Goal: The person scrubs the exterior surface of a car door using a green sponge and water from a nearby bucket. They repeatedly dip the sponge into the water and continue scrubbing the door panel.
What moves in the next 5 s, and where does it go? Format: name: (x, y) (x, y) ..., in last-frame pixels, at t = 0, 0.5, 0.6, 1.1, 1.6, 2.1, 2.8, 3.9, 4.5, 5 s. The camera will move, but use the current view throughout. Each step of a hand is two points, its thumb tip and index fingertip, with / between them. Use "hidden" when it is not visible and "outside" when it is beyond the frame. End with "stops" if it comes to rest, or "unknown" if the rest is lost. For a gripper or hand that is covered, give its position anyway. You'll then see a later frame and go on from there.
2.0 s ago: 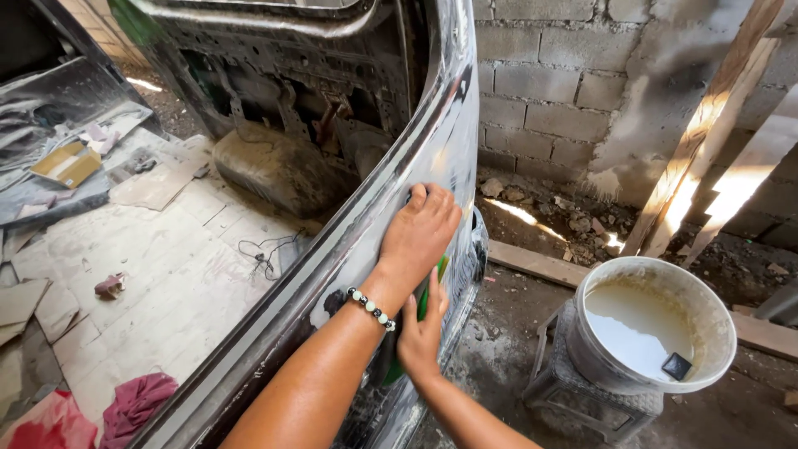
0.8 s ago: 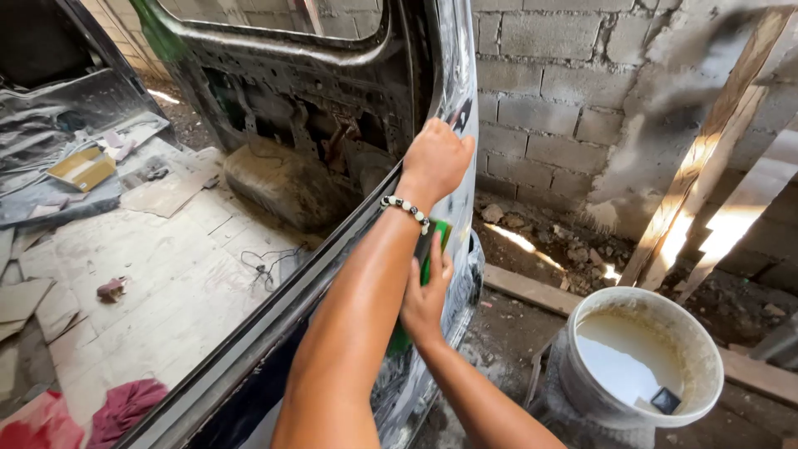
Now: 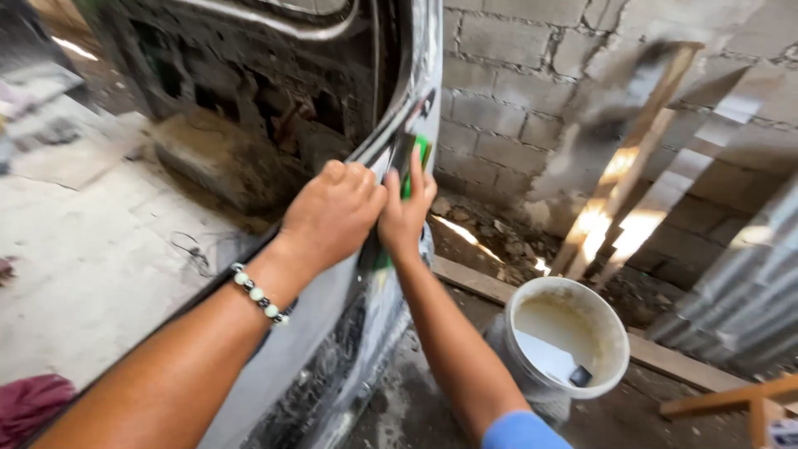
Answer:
green sanding block with dark sandpaper: (401, 197) (416, 176) (393, 204) (413, 176) (389, 201) (403, 195) (418, 203) (453, 158) (393, 231) (420, 171)
left hand: (368, 207)/(365, 192) (377, 200)/(372, 193) (374, 201)/(369, 192) (372, 222)/(365, 201) (373, 223)/(369, 189) (371, 220)/(370, 183) (369, 218)/(366, 189) (378, 217)/(375, 198) stops
right hand: (391, 176)/(419, 149) (402, 150)/(426, 125) (380, 188)/(404, 152) (404, 148)/(429, 123) (378, 190)/(396, 151) (391, 171)/(411, 141) (389, 213)/(394, 172) (428, 148)/(434, 115) (389, 208)/(410, 176) (421, 139)/(440, 117)

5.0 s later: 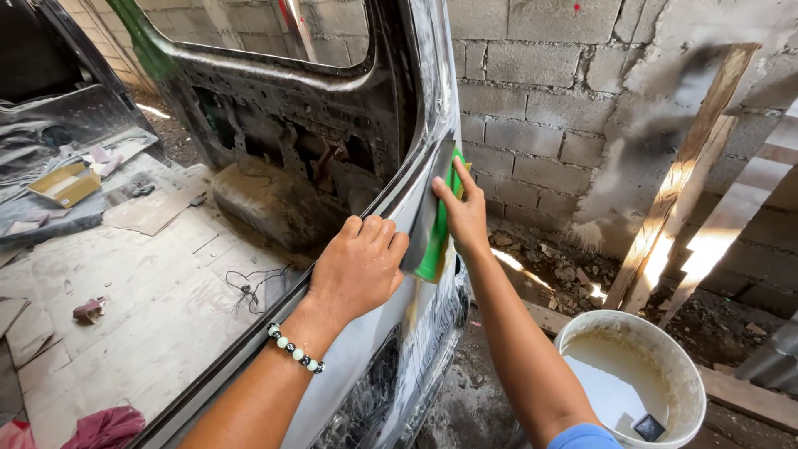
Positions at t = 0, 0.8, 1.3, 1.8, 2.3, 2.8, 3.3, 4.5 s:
green sanding block with dark sandpaper: (436, 212) (437, 213) (434, 225) (413, 257) (425, 246) (397, 344) (408, 345) (561, 370)
small blue sponge: hidden hidden hidden hidden hidden hidden (422, 168) (539, 289)
left hand: (394, 266)/(388, 247) (394, 269)/(389, 250) (397, 267)/(390, 253) (398, 270)/(396, 236) (395, 262)/(392, 250) (409, 226)/(410, 220) (450, 185)/(449, 159) (540, 280)/(533, 281)
right hand: (434, 182)/(454, 157) (434, 177)/(455, 158) (431, 182)/(455, 163) (410, 220)/(437, 190) (415, 219)/(437, 188) (386, 326)/(413, 291) (406, 318)/(428, 286) (579, 330)/(554, 335)

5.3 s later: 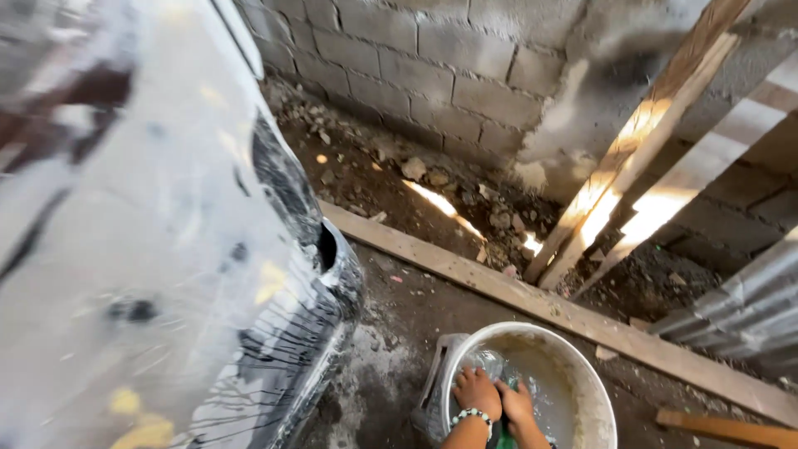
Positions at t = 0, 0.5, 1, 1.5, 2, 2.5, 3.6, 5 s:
green sanding block with dark sandpaper: (504, 427) (501, 430) (501, 423) (384, 398) (274, 443) outside outside outside
small blue sponge: (476, 373) (516, 384) (511, 406) outside outside outside outside outside
left hand: (488, 384)/(477, 373) (525, 387)/(517, 389) (516, 431)/(509, 403) outside (46, 323)/(63, 261) outside outside outside
right hand: (497, 382)/(498, 377) (503, 392)/(501, 405) (509, 396)/(488, 404) (389, 359)/(382, 349) (281, 400)/(280, 380) outside/(201, 396) outside outside

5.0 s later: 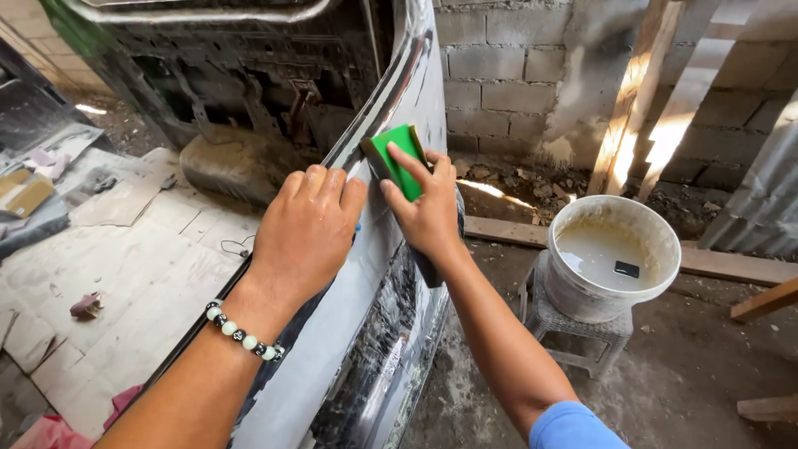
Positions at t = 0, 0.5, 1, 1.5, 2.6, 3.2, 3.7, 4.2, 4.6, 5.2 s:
green sanding block with dark sandpaper: (414, 200) (417, 194) (416, 195) (382, 252) (380, 282) (408, 212) (385, 263) (406, 250) (409, 239) (402, 255)
small blue sponge: (357, 228) hidden hidden hidden (346, 182) (352, 181) (347, 187) (372, 206) (363, 187) (356, 184)
left hand: (350, 211)/(352, 199) (355, 218)/(357, 205) (359, 219)/(363, 200) (362, 219)/(368, 191) (367, 232)/(378, 195) (370, 225)/(380, 186) (368, 227)/(388, 171) (367, 228)/(414, 188) (372, 232)/(384, 202) (375, 231)/(382, 194)
right hand: (386, 195)/(394, 155) (387, 187)/(393, 146) (404, 166)/(426, 141) (376, 210)/(393, 175) (380, 248)/(401, 219) (410, 181)/(428, 158) (386, 220)/(408, 189) (401, 217)/(418, 192) (408, 208)/(428, 183) (401, 229)/(419, 203)

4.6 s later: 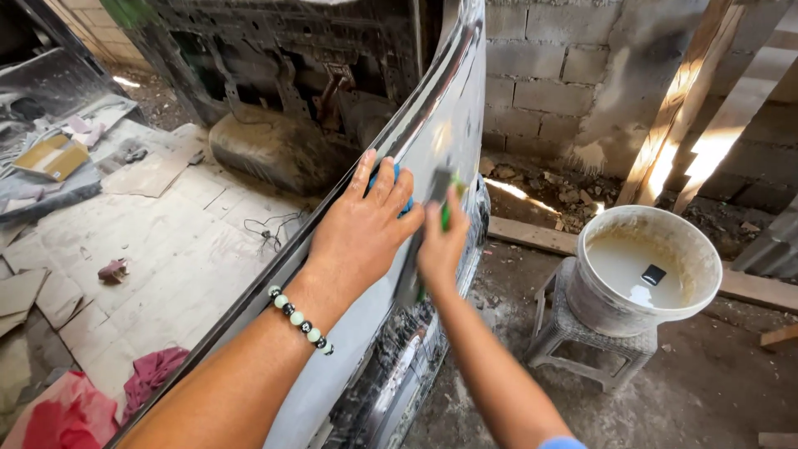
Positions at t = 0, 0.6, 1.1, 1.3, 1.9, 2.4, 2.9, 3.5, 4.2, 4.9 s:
green sanding block with dark sandpaper: (429, 237) (420, 252) (410, 284) (442, 235) (399, 299) (431, 247) (432, 254) (428, 252) (406, 287) (404, 276)
small blue sponge: (391, 183) (385, 180) (385, 180) (386, 182) (395, 188) (402, 192) (383, 164) stops
left hand: (397, 229)/(411, 200) (399, 228)/(410, 192) (396, 229)/(409, 194) (397, 229)/(407, 197) (437, 162)/(439, 140) (395, 209)/(404, 186) (406, 205)/(404, 190) (402, 208)/(405, 185) (404, 206)/(406, 182) (409, 206)/(421, 164)
right hand: (431, 207)/(453, 183) (422, 226)/(442, 202) (407, 258)/(430, 231) (447, 202)/(462, 188) (397, 271)/(423, 243) (433, 210)/(451, 195) (434, 219)/(452, 204) (433, 221)/(453, 206) (407, 255)/(431, 226) (413, 237)/(438, 210)

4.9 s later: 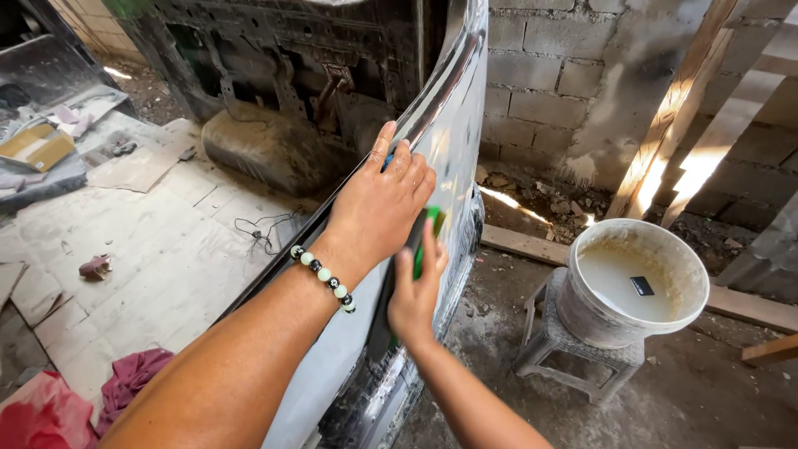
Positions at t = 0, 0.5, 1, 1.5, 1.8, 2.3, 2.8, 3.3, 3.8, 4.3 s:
green sanding block with dark sandpaper: (405, 277) (427, 237) (439, 199) (416, 226) (425, 195) (430, 197) (443, 205) (408, 279) (420, 254) (396, 327)
left hand: (414, 207)/(427, 165) (418, 199)/(423, 161) (418, 189)/(423, 156) (405, 197)/(421, 154) (392, 193)/(410, 156) (398, 193)/(412, 160) (401, 190)/(415, 162) (408, 195)/(420, 174) (409, 197)/(418, 177) (452, 133)/(436, 126)
right hand: (415, 239)/(440, 212) (425, 207)/(448, 181) (439, 167)/(463, 143) (408, 194)/(433, 159) (426, 161)/(448, 131) (420, 179)/(440, 144) (443, 179)/(464, 156) (406, 251)/(433, 223) (420, 229)/(445, 204) (365, 329)/(402, 286)

